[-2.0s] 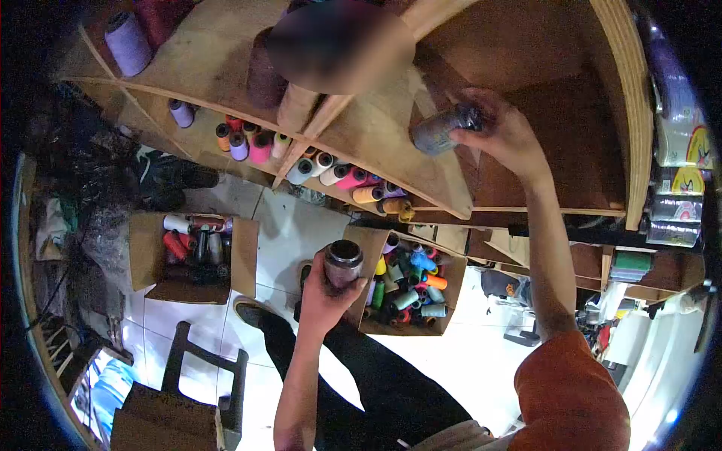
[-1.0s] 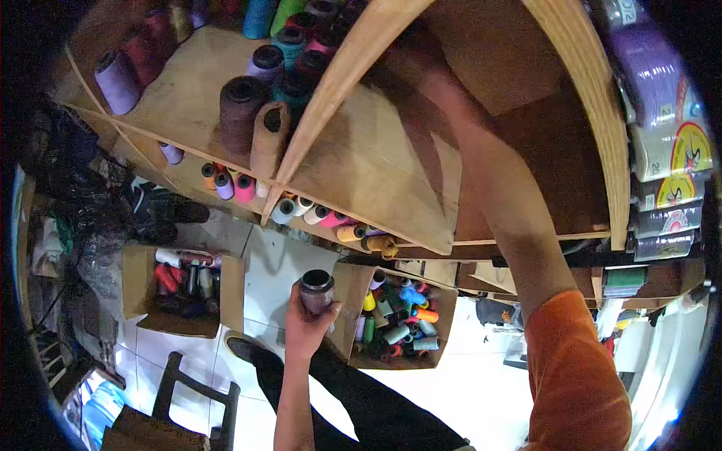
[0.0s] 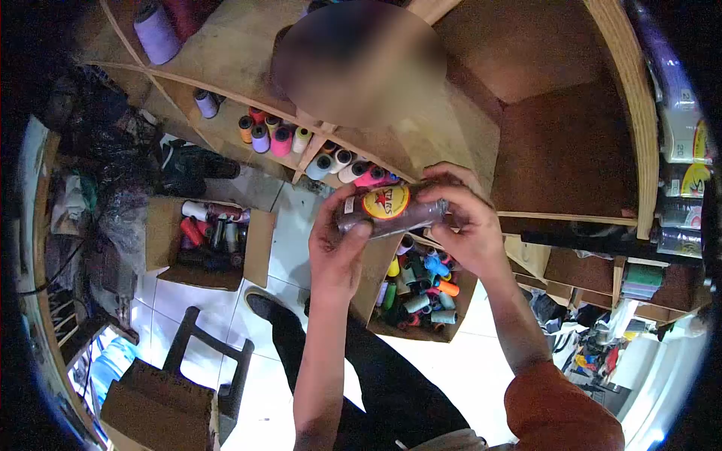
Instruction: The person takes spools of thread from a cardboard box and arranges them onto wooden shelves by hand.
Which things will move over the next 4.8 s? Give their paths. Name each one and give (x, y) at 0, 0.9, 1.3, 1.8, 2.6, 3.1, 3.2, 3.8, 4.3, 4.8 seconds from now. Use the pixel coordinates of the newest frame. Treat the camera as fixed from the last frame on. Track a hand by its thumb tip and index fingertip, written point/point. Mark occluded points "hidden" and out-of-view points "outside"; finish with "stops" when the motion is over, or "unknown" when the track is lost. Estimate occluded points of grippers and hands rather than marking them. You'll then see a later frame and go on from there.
cardboard box of wrapped thread spools: (210, 242) (210, 242) (210, 242) (210, 242) (280, 269) (291, 269) stops
brown thread spool with yellow label: (390, 209) (450, 42) hidden hidden hidden hidden hidden hidden (444, 39) (444, 39)
maroon thread spool with yellow label: hidden hidden hidden hidden hidden hidden (310, 282) (443, 128) (464, 58) (462, 56)
blue thread spool: hidden hidden hidden hidden hidden hidden hidden (285, 274) (376, 264) (385, 226)
left hand: (358, 228)/(347, 185) (363, 268)/(339, 226) (270, 278)/(261, 265) (212, 278)/(211, 279) (307, 289)/(303, 287) (294, 290)/(288, 281) (296, 285)/(288, 275) (283, 269)/(262, 226) (353, 238)/(356, 214) (366, 197)/(372, 170)
right hand: (425, 226)/(427, 173) (456, 27)/(462, 10) (474, 53)/(479, 43) (269, 260)/(281, 258) (322, 276)/(329, 273) (315, 284)/(317, 271) (316, 289)/(318, 273) (476, 143)/(485, 104) (473, 58)/(477, 34) (476, 65)/(477, 63)

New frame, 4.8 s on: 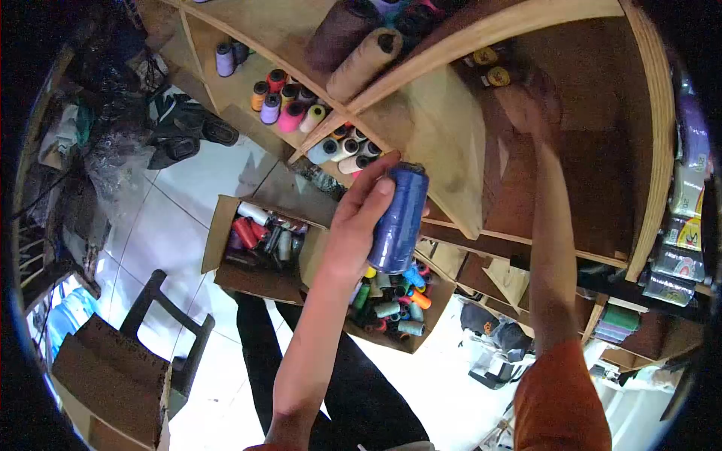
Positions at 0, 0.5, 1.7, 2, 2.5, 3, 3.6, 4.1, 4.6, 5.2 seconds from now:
blue thread spool: (398, 219) (494, 114) hidden hidden hidden hidden hidden hidden (525, 96) (525, 96)
dark red thread spool: hidden hidden hidden hidden hidden (260, 234) (252, 252) (292, 314) (528, 168) (521, 117)
pale lavender thread spool with black label: (253, 213) (253, 213) (253, 213) (253, 213) (253, 213) (245, 210) (247, 220) (266, 255) (329, 250) (425, 227)
red thread spool: (258, 230) (258, 230) hidden hidden hidden hidden hidden (297, 240) (353, 225) (435, 202)
red thread spool: (245, 233) (245, 233) (245, 233) (245, 233) (245, 223) (247, 233) (236, 231) (252, 260) (306, 267) (385, 229)
left hand: (390, 184)/(395, 160) (458, 185)/(451, 138) (278, 259)/(277, 256) (258, 247)/(252, 243) (261, 227)/(242, 222) (244, 226)/(252, 224) (243, 233)/(254, 227) (253, 276)/(272, 239) (306, 273)/(323, 226) (399, 251)/(407, 208)
right hand: (507, 88)/(506, 87) (520, 120)/(518, 116) (384, 200)/(376, 190) (282, 251)/(287, 229) (276, 234)/(285, 210) (252, 229)/(258, 215) (250, 258)/(258, 243) (310, 330)/(303, 289) (541, 168)/(541, 157) (527, 110)/(527, 108)

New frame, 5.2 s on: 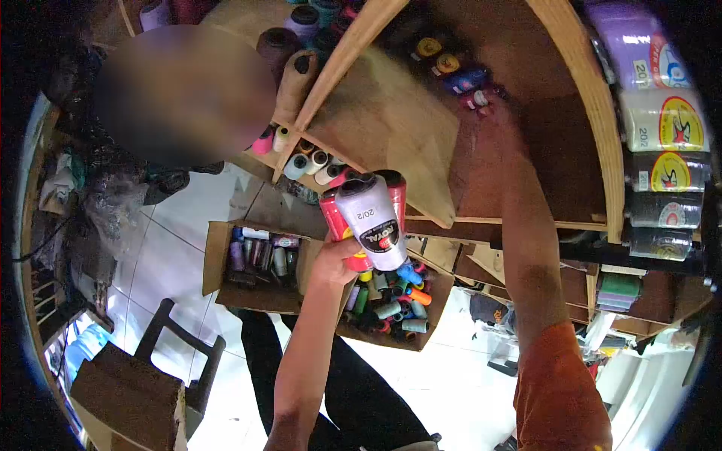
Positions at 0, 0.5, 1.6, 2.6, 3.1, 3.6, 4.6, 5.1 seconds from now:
pale lavender thread spool with black label: (373, 221) (372, 210) (488, 117) (480, 117) stops
red thread spool: (394, 197) (390, 184) (369, 204) (360, 176) (412, 84) (393, 45) hidden hidden
red thread spool: (344, 229) (341, 224) (327, 225) (312, 204) (311, 208) (328, 223) (310, 215) (332, 174)
left hand: (358, 248)/(365, 207) (357, 233)/(355, 198) (345, 241)/(344, 198) (345, 215)/(339, 174) (340, 216)/(331, 159) (348, 232)/(341, 179) (322, 222)/(328, 196) (300, 173)/(335, 146)
right hand: (488, 91)/(488, 89) (448, 147)/(451, 139) (497, 111)/(507, 98) (359, 221)/(369, 186) (437, 67)/(430, 89) (402, 37)/(402, 16) (383, 50)/(400, 46) (383, 180)/(365, 193)

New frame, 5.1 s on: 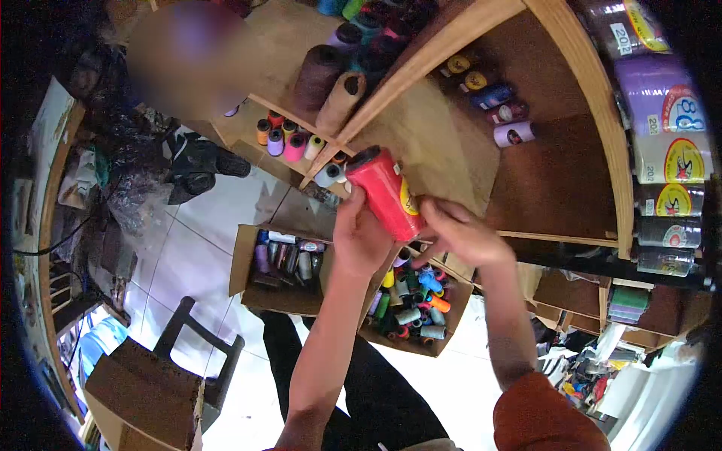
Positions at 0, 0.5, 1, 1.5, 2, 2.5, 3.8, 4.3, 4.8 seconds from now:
red thread spool: (386, 194) (464, 93) (446, 79) hidden hidden hidden hidden (451, 77) (451, 77)
black thread spool with yellow label: hidden hidden hidden hidden hidden (296, 257) (298, 267) (316, 273) (383, 259)
light gray thread spool: hidden hidden hidden hidden hidden hidden hidden (290, 278) (304, 282)
purple thread spool: (262, 258) (262, 258) (262, 258) (262, 258) (262, 258) (262, 258) hidden hidden (327, 267)
brown thread spool with yellow label: hidden hidden hidden hidden hidden hidden (275, 261) (270, 277) (272, 270)
left hand: (350, 189)/(380, 163) (414, 234)/(392, 169) (381, 246)/(366, 184) (306, 281)/(310, 276) (274, 272)/(273, 266) (280, 267)/(270, 258) (281, 273)/(278, 262) (274, 290)/(287, 264) (280, 298)/(303, 259)
right hand: (425, 199)/(404, 208) (473, 93)/(484, 74) (452, 66)/(463, 48) (395, 220)/(384, 207) (287, 262)/(303, 250) (285, 267)/(303, 251) (286, 276)/(298, 260) (313, 294)/(309, 263) (418, 267)/(373, 243)

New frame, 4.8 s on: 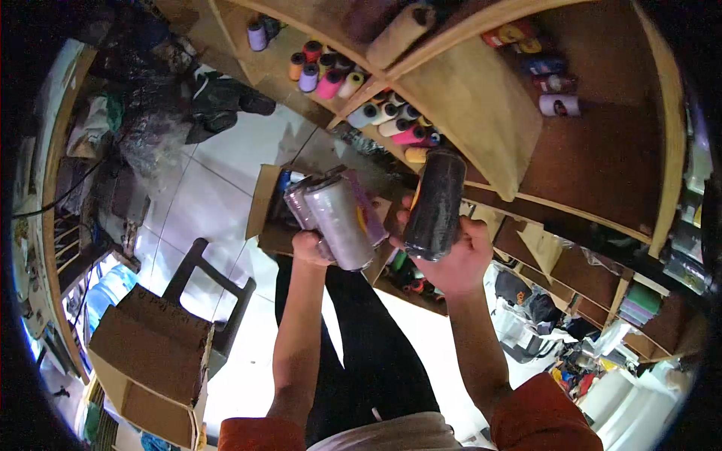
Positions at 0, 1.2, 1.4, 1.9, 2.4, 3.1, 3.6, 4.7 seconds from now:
black thread spool with yellow label: (435, 205) (528, 61) (521, 56) stops
light gray thread spool: (340, 223) (341, 230) (340, 228) (345, 213) (439, 163) (535, 77) stops
purple thread spool: (365, 209) (364, 215) (362, 214) (372, 209) (372, 175) (347, 184) (361, 178) (549, 97)
brown thread spool with yellow label: (302, 209) (306, 212) (304, 210) (304, 199) (336, 185) (317, 196) (327, 190) (364, 207)
left hand: (309, 239)/(337, 199) (318, 250)/(350, 188) (316, 244)/(349, 188) (316, 230)/(353, 180) (346, 205)/(357, 165) (327, 217)/(342, 165) (337, 211)/(355, 160) (378, 247)/(393, 187)
right hand: (470, 219)/(424, 186) (532, 59)/(545, 56) (530, 53)/(540, 51) (507, 78)/(510, 73) (461, 183)/(456, 165) (547, 69)/(551, 62) (522, 100)/(514, 101) (561, 91)/(565, 85)

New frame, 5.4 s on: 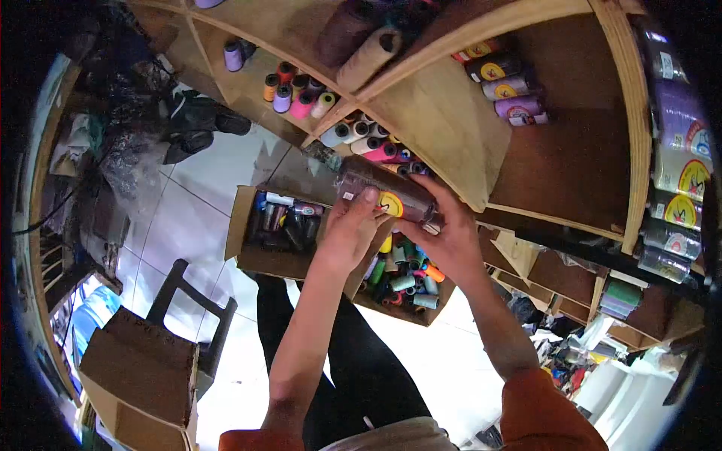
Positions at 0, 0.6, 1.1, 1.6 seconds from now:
brown thread spool with yellow label: (387, 195) (527, 134) stops
left hand: (362, 191)/(377, 179) (340, 180)/(326, 155) (300, 217)/(295, 200) (267, 225)/(261, 223)
right hand: (396, 231)/(414, 178) (522, 126)/(531, 114) (520, 136)/(525, 127) (316, 243)/(317, 232)

